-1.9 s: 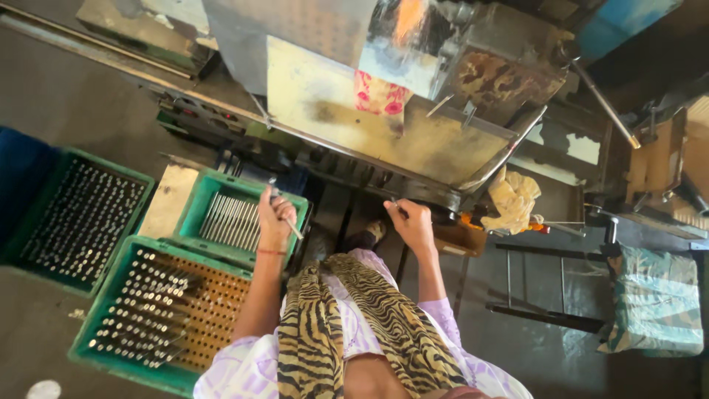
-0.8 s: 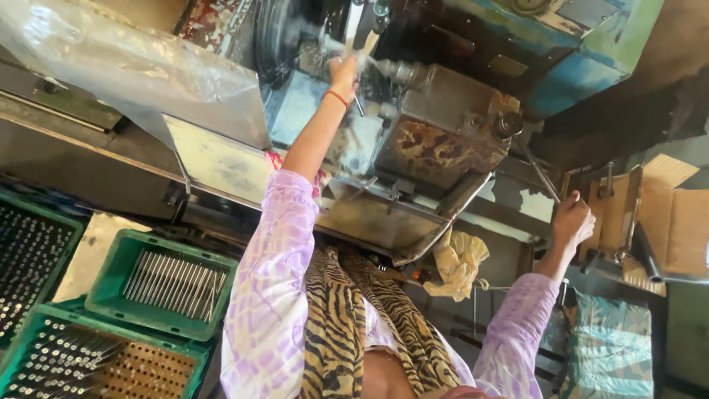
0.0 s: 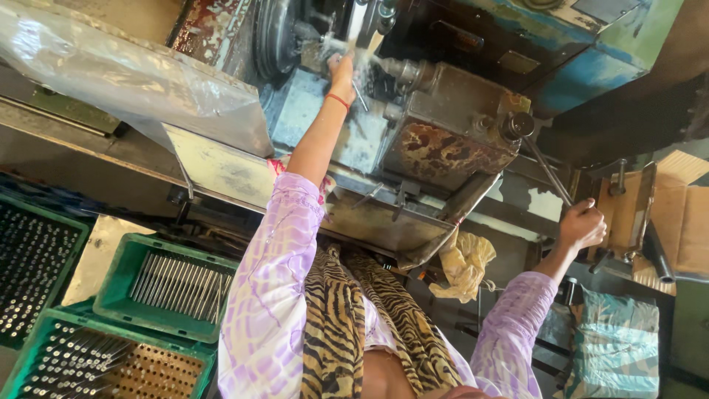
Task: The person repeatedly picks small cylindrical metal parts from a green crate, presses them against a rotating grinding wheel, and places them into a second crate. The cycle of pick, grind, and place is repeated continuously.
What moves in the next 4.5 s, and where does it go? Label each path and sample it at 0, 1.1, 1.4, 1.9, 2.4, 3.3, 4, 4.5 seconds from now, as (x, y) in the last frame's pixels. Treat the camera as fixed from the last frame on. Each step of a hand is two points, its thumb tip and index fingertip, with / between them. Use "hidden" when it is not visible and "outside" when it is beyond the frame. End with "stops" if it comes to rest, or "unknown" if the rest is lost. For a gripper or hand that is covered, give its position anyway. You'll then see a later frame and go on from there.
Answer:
long steel tailstock lever: (549, 172) (550, 171) (548, 171) (551, 170) (552, 171) (556, 185) stops
slim steel rod: (358, 93) (355, 86) (359, 83) (370, 42) (351, 50) (353, 49) (307, 100) hidden
slim steel rod: hidden (354, 51) (348, 61) (362, 47) (341, 54) (339, 56) (209, 224) (107, 342)
ring-shaped metal clamp with screw: hidden hidden hidden (353, 21) (327, 35) (324, 38) hidden hidden
ring-shaped metal clamp with screw: hidden (326, 40) (328, 41) (343, 20) (317, 39) (311, 43) (221, 213) (129, 319)
left hand: (355, 40)/(349, 44) (355, 41)/(342, 32) (357, 42)/(345, 34) (374, 31)/(358, 14) (350, 36)/(329, 27) (337, 22)/(320, 27) (241, 208)/(234, 219) (143, 305)/(140, 327)
right hand: (595, 194)/(582, 211) (593, 194)/(581, 212) (590, 194)/(581, 211) (598, 191)/(583, 206) (596, 190)/(584, 208) (576, 235)/(570, 239) (416, 301)/(409, 298) (177, 314)/(178, 319)

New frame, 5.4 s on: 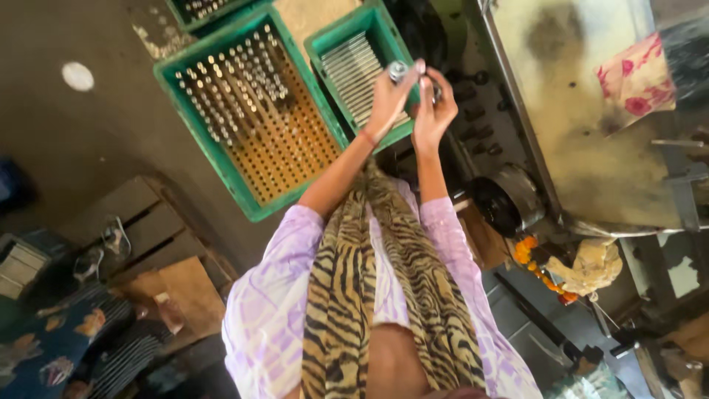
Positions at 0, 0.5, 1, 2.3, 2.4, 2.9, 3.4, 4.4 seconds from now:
slim steel rod: (395, 72) (382, 115) (386, 120) hidden hidden hidden hidden hidden
slim steel rod: hidden hidden hidden (438, 129) (442, 154) (420, 159) (471, 167) (461, 175)
ring-shaped metal clamp with screw: (397, 71) (467, 83) (473, 134) (442, 128) (442, 151) (458, 136) (476, 165) (463, 172)
left hand: (420, 65)/(408, 81) (369, 126)/(377, 109) (295, 110)/(296, 107) (453, 133)/(453, 116) (443, 171)/(455, 156) (474, 153)/(463, 150) (495, 185)/(489, 173) (484, 189)/(475, 183)
right hand: (424, 78)/(427, 71) (486, 104)/(487, 100) (487, 151)/(489, 149) (468, 149)/(460, 142) (466, 154)/(455, 155) (473, 162)/(476, 161) (496, 199)/(494, 189) (473, 215)/(472, 226)

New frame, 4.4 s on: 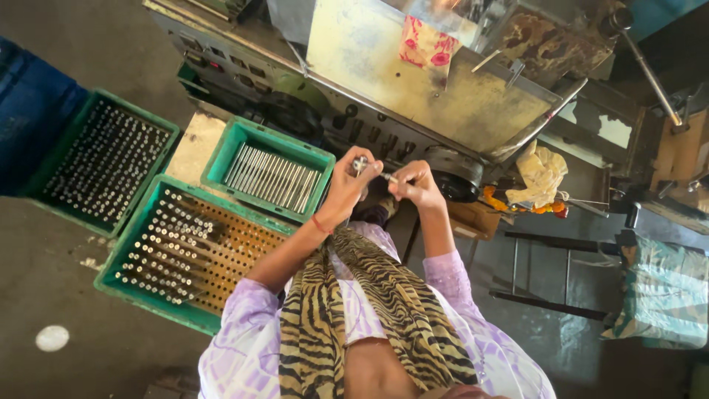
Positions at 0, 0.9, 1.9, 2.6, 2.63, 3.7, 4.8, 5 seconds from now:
long steel tailstock lever: (651, 78) (651, 78) (679, 25) (675, 27) (676, 27) (675, 27) stops
slim steel rod: (358, 167) (287, 177) outside outside outside outside outside outside
ring-shaped metal clamp with screw: (360, 164) (272, 161) outside hidden hidden hidden outside outside
left hand: (380, 164)/(373, 165) (266, 153)/(272, 164) outside outside outside outside outside outside
right hand: (394, 188)/(402, 197) (425, 155)/(435, 168) outside outside/(705, 65) outside/(704, 65) outside/(698, 69) outside/(696, 64) outside/(696, 63)

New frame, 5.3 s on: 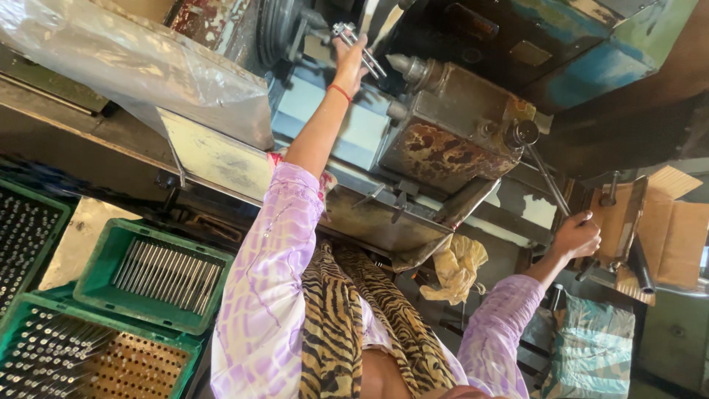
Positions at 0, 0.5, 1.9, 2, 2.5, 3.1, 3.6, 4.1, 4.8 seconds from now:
long steel tailstock lever: (551, 182) (543, 186) (545, 207) stops
slim steel rod: (359, 57) (347, 49) (204, 234) (185, 256) (103, 333) (77, 350) (150, 336) (148, 327) (148, 327)
slim steel rod: (369, 55) (356, 45) (309, 118) (309, 118) hidden hidden hidden hidden hidden
ring-shaped metal clamp with screw: (339, 30) (319, 35) (203, 235) (184, 260) (98, 339) (64, 361) (153, 317) (189, 329) (187, 336)
ring-shaped metal clamp with screw: (349, 31) (331, 30) hidden hidden hidden hidden hidden hidden hidden
left hand: (368, 27)/(353, 22) (357, 26)/(332, 16) (221, 234)/(207, 239) (197, 260)/(181, 260) (110, 322)/(115, 343) (71, 347)/(88, 352) (142, 340)/(148, 333) (20, 394)/(11, 388) (24, 392)/(27, 394)
right hand: (584, 203)/(573, 217) (578, 209)/(568, 222) (384, 298)/(380, 295) (340, 285)/(337, 281) (142, 324)/(143, 331) (86, 359)/(89, 346) (178, 336)/(184, 322) (205, 348)/(215, 333) (203, 352)/(210, 338)

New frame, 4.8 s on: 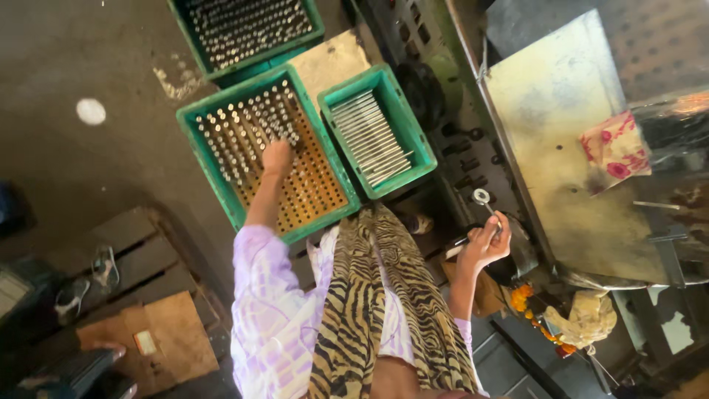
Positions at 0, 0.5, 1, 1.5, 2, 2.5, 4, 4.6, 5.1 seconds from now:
slim steel rod: (285, 140) (375, 176) (458, 211) (430, 219) (490, 220) (447, 240) (469, 244) (539, 177) outside
ring-shaped metal clamp with screw: (481, 196) (445, 168) (458, 207) (466, 201) (487, 213) (482, 222) (500, 228) (544, 175) outside
left hand: (288, 138)/(285, 141) (387, 143)/(394, 134) (463, 227)/(470, 206) (481, 215)/(474, 210) (513, 240)/(507, 233) (492, 238)/(489, 232) (520, 251)/(508, 244) (546, 190)/(548, 175) outside
right hand: (494, 216)/(494, 212) (466, 189)/(466, 181) (477, 220)/(465, 212) (482, 233)/(479, 231) (499, 238)/(499, 236) (495, 249)/(502, 247) (508, 267)/(495, 264) (611, 255)/(607, 260) outside

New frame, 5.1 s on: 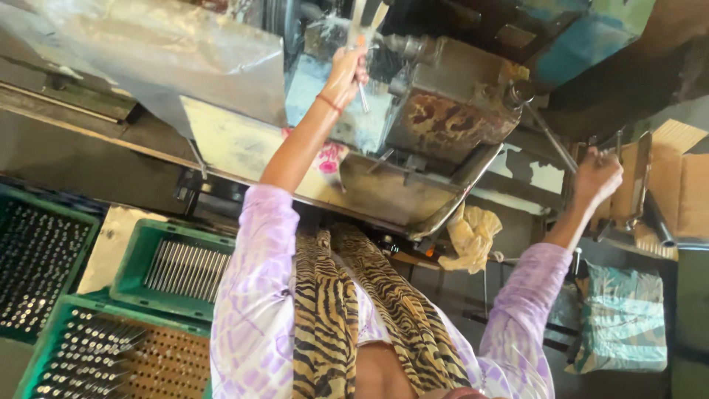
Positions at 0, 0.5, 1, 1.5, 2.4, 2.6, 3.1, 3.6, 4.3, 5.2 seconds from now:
long steel tailstock lever: (551, 137) (553, 134) (554, 133) (554, 134) (555, 131) (556, 131) (557, 131) (554, 132) (565, 145) (565, 145)
slim steel rod: hidden hidden hidden hidden (379, 12) (378, 14) (352, 20) (351, 16) (361, 15) (207, 232)
slim steel rod: (361, 89) (364, 71) (364, 70) (362, 67) (385, 25) (384, 24) (358, 28) (359, 24) (365, 29) (365, 29)
ring-shaped metal clamp with screw: (357, 47) hidden hidden hidden outside outside (338, 6) (335, 1) hidden hidden
ring-shaped metal clamp with screw: hidden hidden hidden hidden outside outside (328, 8) (326, 7) outside (208, 231)
left hand: (371, 39)/(361, 45) (369, 9)/(369, 5) (363, 14)/(362, 7) (360, 14)/outside outside outside outside outside outside (227, 223)/(215, 236)
right hand: (594, 144)/(598, 152) (596, 140)/(589, 157) (599, 142)/(586, 163) (598, 140)/(589, 159) (602, 139)/(593, 156) (602, 140)/(593, 155) (596, 142)/(588, 159) (589, 146)/(582, 161) (555, 221)/(538, 219) (313, 234)/(310, 232)

